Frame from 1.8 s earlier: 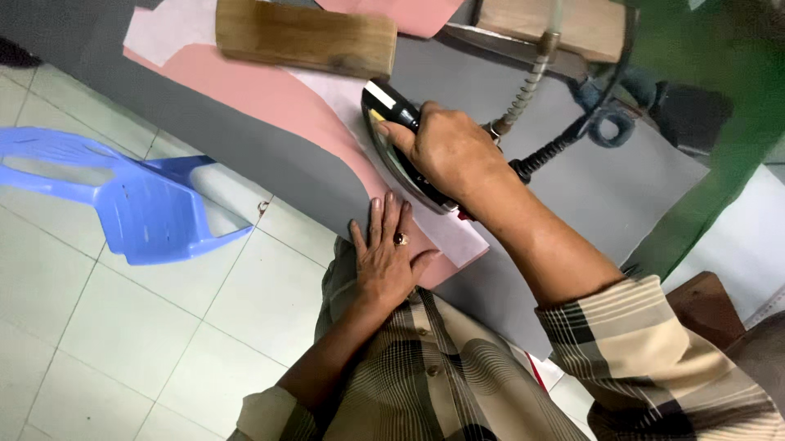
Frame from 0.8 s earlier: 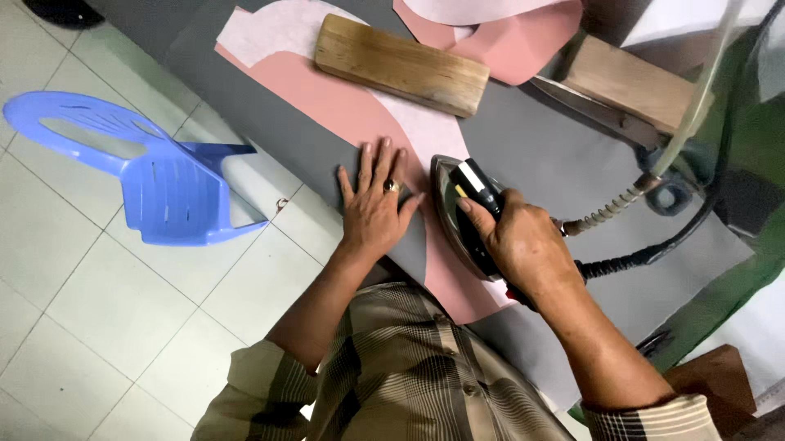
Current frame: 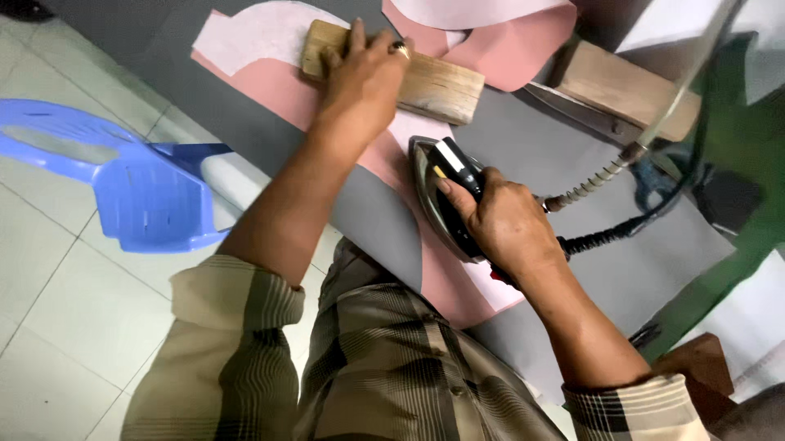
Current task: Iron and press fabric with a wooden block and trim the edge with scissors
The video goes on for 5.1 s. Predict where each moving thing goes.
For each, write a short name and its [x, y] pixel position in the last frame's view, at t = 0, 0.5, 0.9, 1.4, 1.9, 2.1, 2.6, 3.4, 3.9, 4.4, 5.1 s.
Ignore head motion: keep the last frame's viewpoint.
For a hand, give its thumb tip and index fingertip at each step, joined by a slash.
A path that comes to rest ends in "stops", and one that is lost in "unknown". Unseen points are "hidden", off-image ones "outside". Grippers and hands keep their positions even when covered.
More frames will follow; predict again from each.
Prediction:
black steam iron: [451, 200] [438, 179] [488, 277] [540, 322] [527, 303] [476, 243] [468, 173] [458, 162] [468, 217] [582, 296] [693, 260]
wooden pressing block: [395, 74] [390, 70] [404, 123] [463, 222] [426, 150] [359, 64] [333, 43] [337, 54] [361, 87] [470, 231] [438, 187]
left hand: [368, 82]/[408, 43] [367, 81]/[404, 53] [384, 126]/[430, 112] [464, 231]/[478, 222] [413, 161]/[428, 137] [363, 98]/[353, 34] [347, 84]/[329, 15] [345, 91]/[335, 23] [356, 114]/[368, 53] [452, 231]/[474, 222] [411, 204]/[457, 169]
right hand: [443, 183]/[482, 196] [434, 168]/[469, 185] [488, 286]/[515, 297] [561, 321]/[574, 342] [557, 296]/[560, 316] [486, 232]/[508, 256] [461, 134]/[494, 165] [452, 123]/[486, 153] [480, 192]/[503, 217] [646, 276]/[633, 297] outside/[782, 271]

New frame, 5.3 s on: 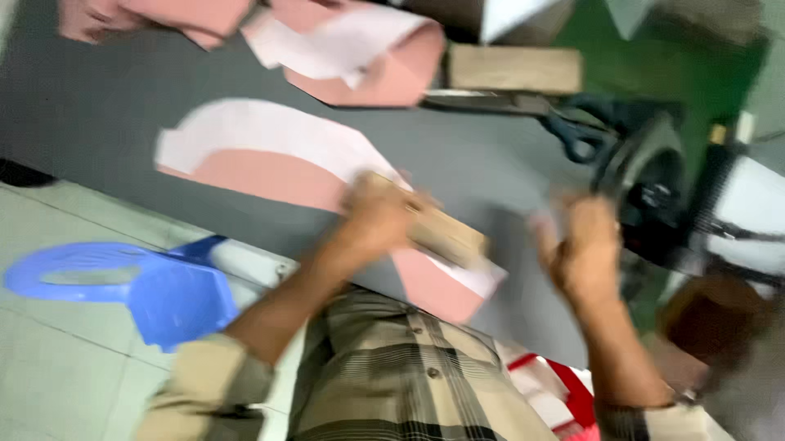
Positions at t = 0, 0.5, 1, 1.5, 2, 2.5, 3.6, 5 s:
wooden pressing block: [417, 220] [401, 193] [179, 137] [406, 174] [495, 187] stops
curved pink fabric piece with white interfacing: [337, 172] [348, 180] [348, 171] [354, 177] [343, 170] [337, 208] [247, 144] [246, 138]
large blue-handled tailor's scissors: [534, 110] [534, 110] [534, 110] [534, 110] [534, 110] [534, 110] [534, 110] [463, 305]
left hand: [406, 229]/[413, 207] [234, 162]/[199, 123] [132, 173]/[106, 144] [197, 150]/[174, 150] [305, 195]/[303, 175] [335, 179]/[380, 198] [72, 115]/[58, 138] [379, 273]/[379, 258]
right hand: [545, 213]/[561, 197] [370, 207]/[391, 160] [167, 171]/[155, 123] [371, 176]/[399, 137] [366, 173]/[369, 174] [266, 160]/[270, 161] [390, 236]/[404, 235] [446, 377]/[454, 367]

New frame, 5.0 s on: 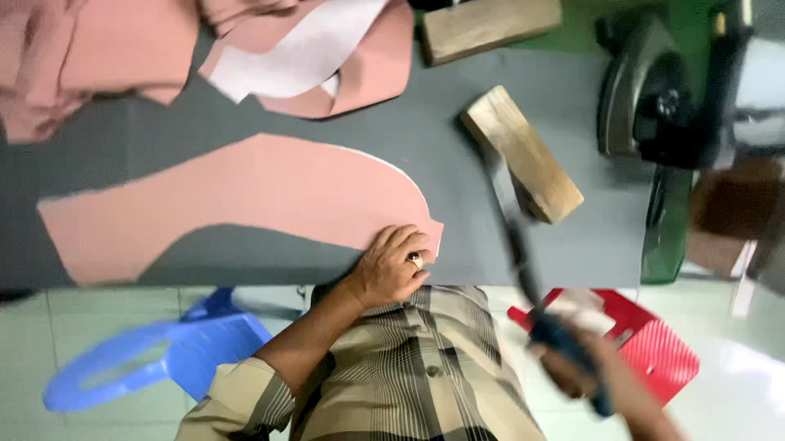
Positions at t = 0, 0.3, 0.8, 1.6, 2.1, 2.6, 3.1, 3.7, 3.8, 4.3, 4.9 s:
curved pink fabric piece with white interfacing: [251, 186] [251, 183] [255, 184] [251, 178] [239, 187] [231, 186] [232, 187] [229, 184] [230, 185] [225, 185] [219, 187]
large blue-handled tailor's scissors: [525, 276] [451, 366] [419, 333] [496, 308] [524, 272] [471, 290] [453, 289] [466, 282] [468, 281] [491, 270] [489, 241]
left hand: [429, 272]/[426, 258] [420, 266]/[430, 252] [429, 258]/[427, 263] [438, 253]/[432, 249] [436, 227]/[430, 227] [424, 226]/[427, 224] [423, 226]/[427, 225] [427, 224]/[428, 225] [428, 224]/[429, 225] [428, 223]/[426, 226] [424, 223]/[424, 230]
right hand: [536, 350]/[536, 336] [445, 431]/[442, 399] [395, 390]/[396, 371] [507, 358]/[494, 355] [561, 324]/[558, 318] [484, 345]/[476, 324] [458, 348]/[459, 340] [484, 342]/[472, 330] [488, 342]/[477, 334] [523, 326]/[515, 314] [529, 290]/[526, 281]

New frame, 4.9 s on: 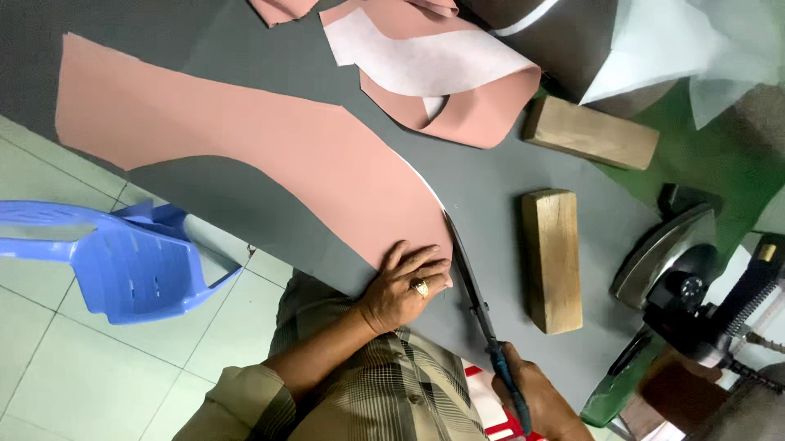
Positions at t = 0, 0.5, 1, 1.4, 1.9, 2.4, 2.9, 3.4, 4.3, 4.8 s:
curved pink fabric piece with white interfacing: [282, 137] [277, 137] [271, 133] [265, 132] [256, 129] [275, 143] [278, 148] [247, 135] [235, 137] [219, 144]
large blue-handled tailor's scissors: [482, 316] [490, 290] [488, 261] [485, 248] [473, 228] [479, 225] [474, 195] [343, 100] [343, 97] [337, 120]
left hand: [447, 276]/[444, 282] [448, 281]/[446, 281] [444, 281]/[446, 282] [443, 280]/[443, 282] [437, 278]/[434, 285] [366, 192]/[360, 188] [289, 113]/[215, 88] [313, 111]/[265, 115] [292, 132]/[295, 124] [271, 159]/[268, 155]
right hand: [494, 378]/[494, 368] [505, 348]/[509, 340] [514, 319]/[518, 311] [510, 305]/[517, 294] [501, 285]/[508, 272] [488, 281]/[500, 261] [498, 224]/[494, 226] [400, 132]/[392, 130] [392, 113]/[413, 115] [396, 149]/[392, 145]

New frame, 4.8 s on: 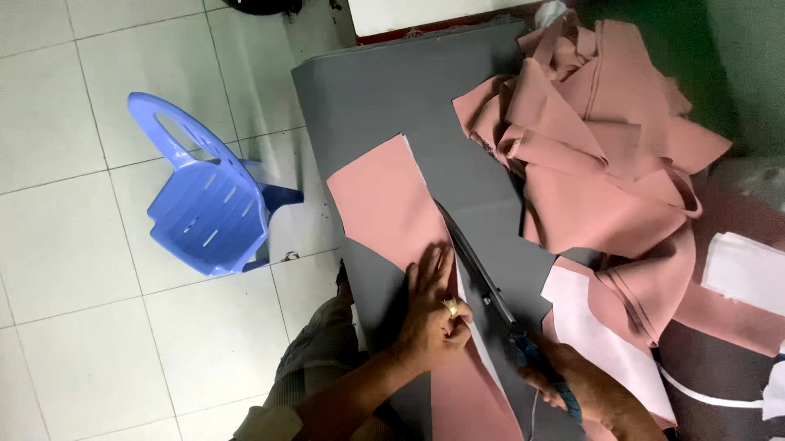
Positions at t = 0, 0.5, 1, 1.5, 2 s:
curved pink fabric piece with white interfacing: [442, 294] [434, 292] [429, 279] [421, 274] [413, 266]
large blue-handled tailor's scissors: [498, 304] [490, 298] [483, 293] [471, 278] [457, 258]
left hand: [456, 322]/[459, 322] [455, 322]/[456, 320] [446, 319]/[452, 320] [439, 322]/[443, 326] [429, 323]/[432, 329]
right hand: [530, 372]/[529, 366] [511, 367]/[510, 345] [508, 348]/[507, 354] [487, 348]/[485, 344] [465, 325]/[465, 313]

